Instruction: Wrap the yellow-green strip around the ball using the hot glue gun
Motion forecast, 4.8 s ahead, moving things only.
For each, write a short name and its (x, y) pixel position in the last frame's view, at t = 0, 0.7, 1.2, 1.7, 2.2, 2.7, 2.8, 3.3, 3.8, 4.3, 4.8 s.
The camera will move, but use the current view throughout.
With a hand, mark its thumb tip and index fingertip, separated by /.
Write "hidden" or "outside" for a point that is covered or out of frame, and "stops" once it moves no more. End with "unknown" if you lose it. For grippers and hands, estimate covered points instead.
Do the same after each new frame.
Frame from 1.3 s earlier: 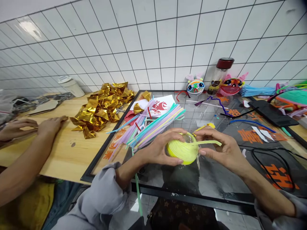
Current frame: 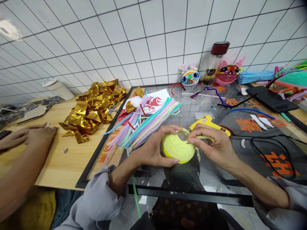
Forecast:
yellow wrapped ball: (178, 146) (178, 146) (178, 147) (178, 147) (177, 143) (172, 137) (172, 137) (173, 137) stops
yellow-green pipe cleaner strip: (202, 137) (203, 138) (204, 140) (195, 133) (197, 125) (187, 114) (186, 114) (187, 113) (188, 114) stops
yellow hot glue gun: (206, 123) (206, 123) (206, 123) (206, 123) (206, 123) (204, 125) (205, 122) (201, 118) (200, 119) (193, 119) (195, 118)
left hand: (179, 166)/(178, 137) (179, 166)/(178, 137) (179, 167)/(180, 137) (180, 167)/(180, 138) (176, 161)/(174, 134) (174, 151)/(168, 126) (174, 151)/(168, 126) (175, 151)/(169, 126) (175, 151)/(170, 126) (177, 153)/(172, 126) (176, 155)/(171, 127)
right hand: (187, 138)/(188, 143) (187, 139)/(188, 144) (186, 141)/(189, 145) (189, 144)/(190, 145) (214, 116)/(212, 115) (206, 129)/(209, 125) (208, 126)/(212, 122) (204, 125)/(210, 123) (200, 125)/(207, 123) stops

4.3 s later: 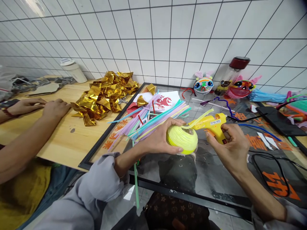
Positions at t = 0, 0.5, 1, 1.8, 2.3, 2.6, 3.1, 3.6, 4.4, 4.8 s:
yellow-green pipe cleaner strip: (201, 118) (203, 118) (202, 122) (201, 125) (204, 126) (204, 127) (204, 126) (204, 127) (204, 127) (205, 129)
yellow hot glue gun: (214, 123) (215, 123) (217, 125) stops
left hand: (183, 154)/(183, 127) (182, 156)/(182, 128) (179, 155)/(182, 128) (176, 158)/(181, 131) (176, 159)/(182, 131) stops
right hand: (208, 131)/(215, 132) (209, 132)/(217, 132) (210, 134)/(218, 132) (211, 133)/(219, 132) (213, 134)/(221, 134) stops

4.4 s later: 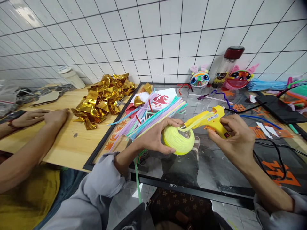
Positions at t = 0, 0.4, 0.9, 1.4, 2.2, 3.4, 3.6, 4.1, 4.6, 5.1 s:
yellow-green pipe cleaner strip: (199, 121) (200, 124) (201, 123) (200, 126) (186, 134) (183, 125) stops
yellow hot glue gun: (213, 119) (212, 120) (213, 117) (208, 128) (211, 128) stops
left hand: (174, 156)/(180, 129) (174, 156)/(179, 129) (174, 157)/(179, 129) (175, 156)/(180, 130) (174, 156)/(180, 131) (175, 131)/(181, 130) (178, 132)/(181, 130) (178, 131)/(181, 130) (177, 130)/(180, 128) (177, 129)/(180, 128)
right hand: (208, 128)/(215, 126) (209, 128)/(216, 126) (210, 126)/(216, 123) (206, 131)/(214, 133) (192, 135)/(187, 138) (189, 137)/(183, 143) (188, 139)/(181, 144) (188, 140)/(181, 144) (186, 141)/(183, 145) (184, 144)/(179, 146)

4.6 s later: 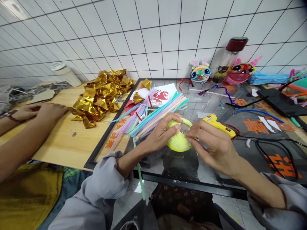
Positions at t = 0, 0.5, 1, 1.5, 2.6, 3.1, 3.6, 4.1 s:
yellow-green pipe cleaner strip: (187, 123) (187, 122) (188, 123) (188, 123) (189, 124) (188, 123) (189, 124) (197, 149)
left hand: (180, 126)/(182, 124) (179, 125)/(182, 124) (183, 133)/(183, 125) (178, 126)/(182, 126) (181, 132)/(184, 127) (180, 128)/(184, 126) (184, 136)/(184, 128) (183, 137)/(183, 128)
right hand: (189, 137)/(186, 141) (187, 140)/(182, 142) (190, 141)/(181, 141) (191, 139)/(183, 142) (192, 140)/(184, 141) (191, 140)/(184, 141) (193, 142)/(185, 144) (202, 131)/(189, 128)

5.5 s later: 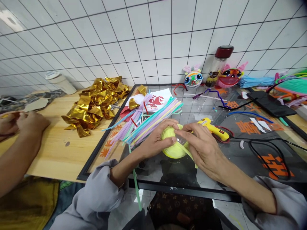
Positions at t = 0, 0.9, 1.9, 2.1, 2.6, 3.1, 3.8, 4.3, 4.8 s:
yellow-green pipe cleaner strip: (188, 153) (189, 151) (180, 142) (181, 142) (181, 143) (182, 141) (192, 139) (189, 136) (181, 128)
left hand: (177, 139)/(177, 131) (176, 138)/(178, 128) (170, 129)/(178, 130) (170, 129)/(179, 130) (177, 137)/(178, 130) (175, 138)/(176, 130) (174, 139)/(176, 130) (175, 141)/(178, 131) (176, 142)/(178, 132)
right hand: (189, 141)/(174, 134) (194, 139)/(177, 129) (187, 142)/(175, 142) (187, 142)/(175, 143) (186, 142)/(176, 144) (188, 142)/(180, 145) (189, 141)/(185, 141) (188, 135)/(189, 137) (183, 131)/(183, 134)

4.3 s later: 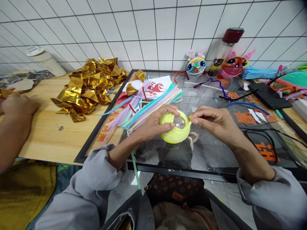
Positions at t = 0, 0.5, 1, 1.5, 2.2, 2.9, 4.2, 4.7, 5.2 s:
yellow-green pipe cleaner strip: (190, 121) (183, 114) (184, 116) (182, 114) (181, 115) (184, 115) (182, 116) (191, 117) (183, 118)
right hand: (190, 120)/(189, 124) (184, 116)/(184, 120) (184, 117)/(185, 120) (181, 127)/(182, 118) (183, 125)/(179, 115) (186, 118)/(182, 120) (187, 117)/(182, 121) (188, 117)/(182, 117) (187, 123)/(179, 126)

